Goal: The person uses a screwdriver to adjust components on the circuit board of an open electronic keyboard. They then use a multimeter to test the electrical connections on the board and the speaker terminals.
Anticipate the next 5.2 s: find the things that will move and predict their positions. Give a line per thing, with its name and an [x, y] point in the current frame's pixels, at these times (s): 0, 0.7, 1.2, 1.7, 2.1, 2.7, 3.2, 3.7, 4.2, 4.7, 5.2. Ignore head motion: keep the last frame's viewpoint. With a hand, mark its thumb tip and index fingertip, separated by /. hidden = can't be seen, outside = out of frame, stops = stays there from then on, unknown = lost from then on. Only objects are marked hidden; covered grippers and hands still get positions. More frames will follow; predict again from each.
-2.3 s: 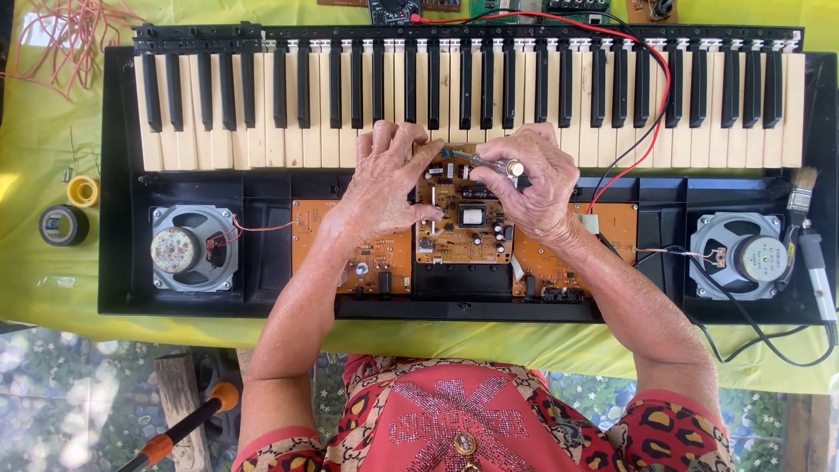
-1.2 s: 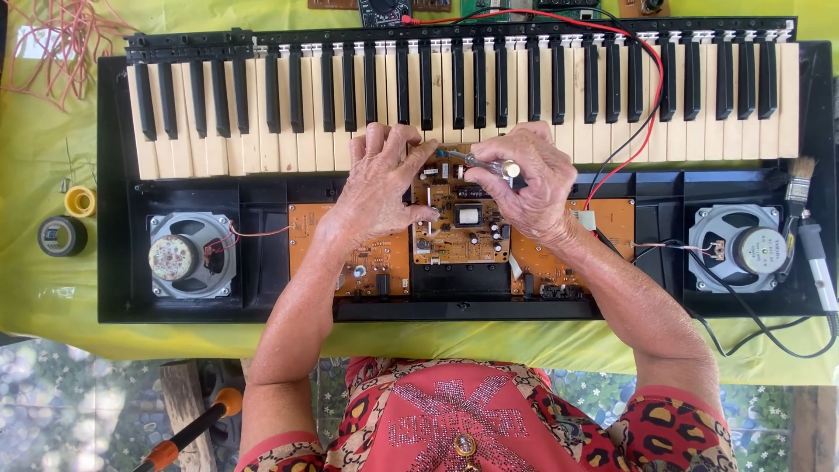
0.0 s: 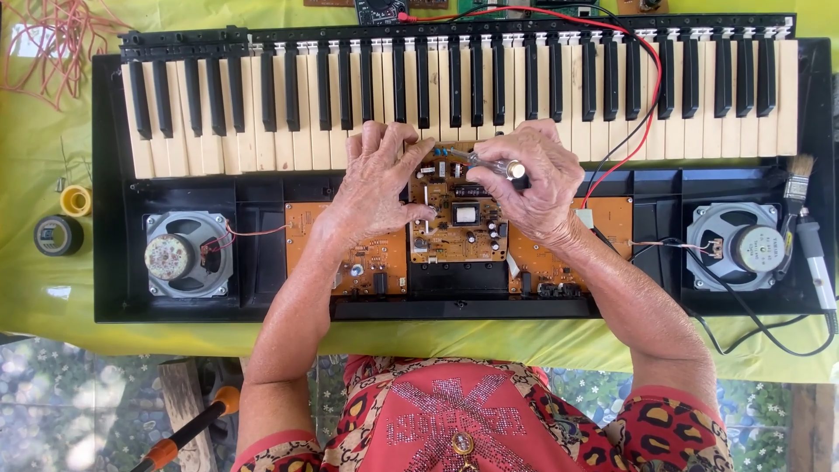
clear-handled screwdriver with metal cap: [490, 164] [491, 160] [525, 144] [540, 144] [548, 116] [540, 119] [519, 125] [532, 127] [530, 130] [528, 132] [518, 135]
left hand: [436, 223]/[429, 146] [436, 223]/[428, 147] [440, 220]/[432, 144] [483, 240]/[490, 150] [476, 234]/[487, 140] [473, 232]/[486, 144] stops
right hand: [465, 173]/[477, 155] [466, 169]/[481, 151] [499, 149]/[516, 135] [509, 140]/[527, 129] [525, 110]/[543, 94] [521, 113]/[529, 97] [501, 124]/[507, 108] [516, 124]/[522, 110] [513, 126]/[520, 117] [511, 128]/[517, 118] [498, 130]/[503, 117]

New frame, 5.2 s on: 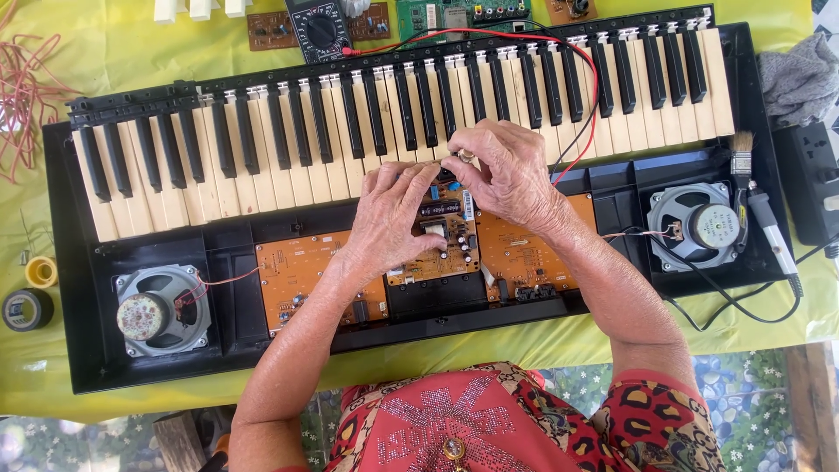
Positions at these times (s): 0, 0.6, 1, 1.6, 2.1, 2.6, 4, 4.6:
clear-handled screwdriver with metal cap: [464, 156] [491, 182] [482, 175] [479, 172] [477, 175] [473, 178] [494, 164] [477, 182]
left hand: [443, 251]/[438, 168] [443, 250]/[437, 168] [442, 251]/[435, 167] [443, 252]/[435, 169] [443, 250]/[435, 168] [443, 250]/[435, 169] [445, 219]/[431, 175] [417, 197]/[426, 196]
right hand: [445, 153]/[447, 141] [475, 183]/[478, 165] [461, 179]/[472, 161] [459, 174]/[469, 157] [458, 177]/[468, 158] [454, 180]/[462, 162] [494, 159]/[512, 134] [459, 183]/[476, 155]

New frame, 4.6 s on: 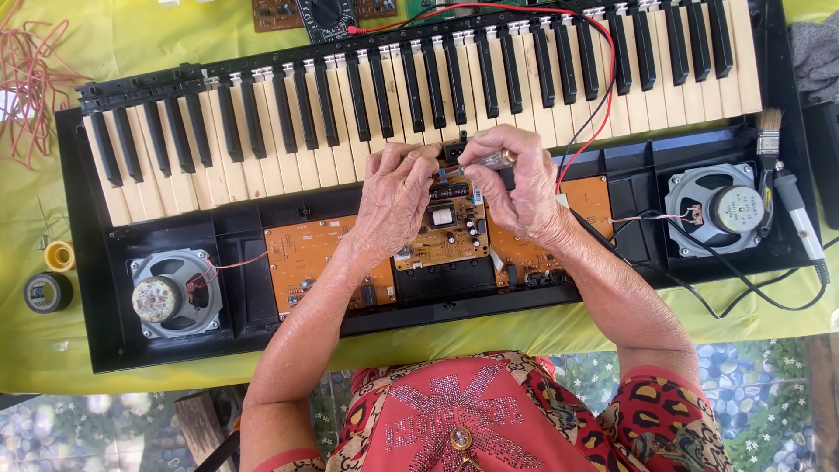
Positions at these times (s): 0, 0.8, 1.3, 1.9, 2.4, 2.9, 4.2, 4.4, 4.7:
clear-handled screwdriver with metal cap: [485, 161] [494, 159] [505, 151] [527, 159] [463, 176] [463, 170] [471, 171] [486, 157] [489, 170]
left hand: [424, 179]/[433, 177] [428, 179]/[436, 171] [429, 180]/[437, 169] [430, 180]/[440, 166] [419, 172]/[433, 152] [427, 176]/[434, 152] [430, 179]/[431, 148] [412, 172]/[427, 149] [418, 168]/[423, 153]
right hand: [466, 163]/[484, 134] [477, 160]/[492, 136] [499, 147]/[523, 121] [516, 143]/[531, 124] [444, 177]/[442, 153] [438, 159]/[440, 157] [467, 156]/[456, 150] [502, 123]/[480, 138] [476, 135]/[476, 145]

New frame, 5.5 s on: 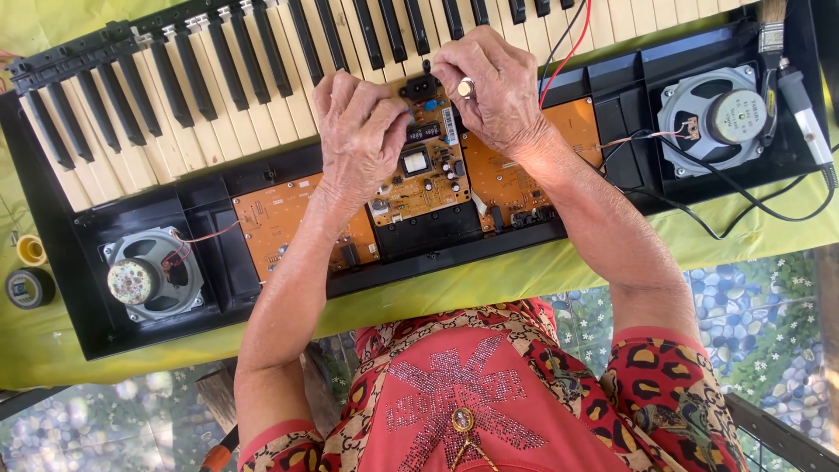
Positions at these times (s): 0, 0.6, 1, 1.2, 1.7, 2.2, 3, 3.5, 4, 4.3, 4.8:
clear-handled screwdriver with metal cap: [467, 89] [451, 98] [438, 103] stops
left hand: [407, 100]/[401, 107] [402, 100]/[401, 110] [390, 102]/[398, 116] [389, 105]/[397, 115] [393, 106]/[398, 104] [386, 96]/[392, 106] [403, 109]/[399, 121] [404, 112]/[405, 121] [393, 109]/[398, 126] [391, 109]/[394, 127] [391, 107]/[395, 120]
right hand: [439, 56]/[444, 61] [421, 73]/[429, 72] [416, 93]/[420, 72] [413, 88]/[420, 70] [417, 89]/[418, 68] [416, 91]/[415, 70] [409, 92]/[413, 77] [411, 91]/[412, 74] [411, 91]/[407, 73] [409, 90]/[404, 70] [409, 90]/[402, 67]

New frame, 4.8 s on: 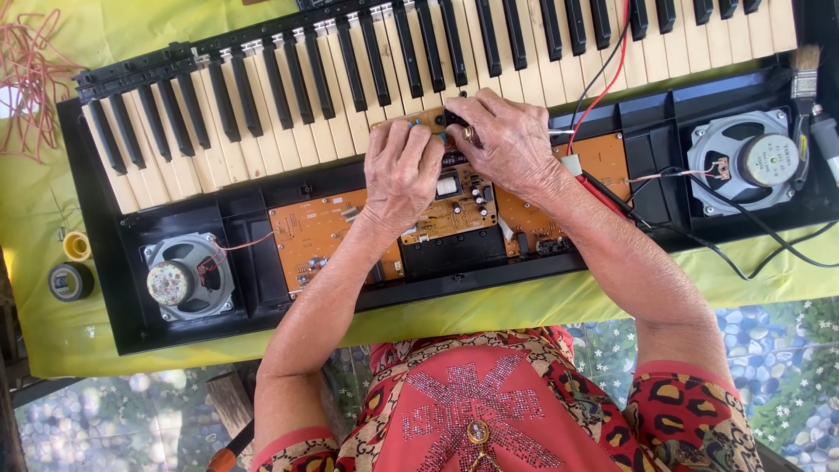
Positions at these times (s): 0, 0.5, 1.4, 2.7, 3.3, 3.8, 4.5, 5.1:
clear-handled screwdriver with metal cap: [472, 134] [471, 133] [470, 136] [453, 146] [459, 138] [460, 136] [460, 146] [534, 125]
left hand: [431, 137]/[433, 150] [428, 137]/[432, 151] [425, 130]/[424, 138] [430, 143]/[424, 130] [412, 138]/[412, 139] [415, 136]/[419, 130] [409, 144]/[423, 133] [443, 119]/[436, 129]
right hand: [449, 122]/[444, 101] [448, 122]/[443, 100] [446, 123]/[446, 104] [443, 121]/[447, 129] [438, 119]/[438, 117] [439, 119]/[440, 117] [436, 123]/[441, 122] [530, 75]/[507, 77]

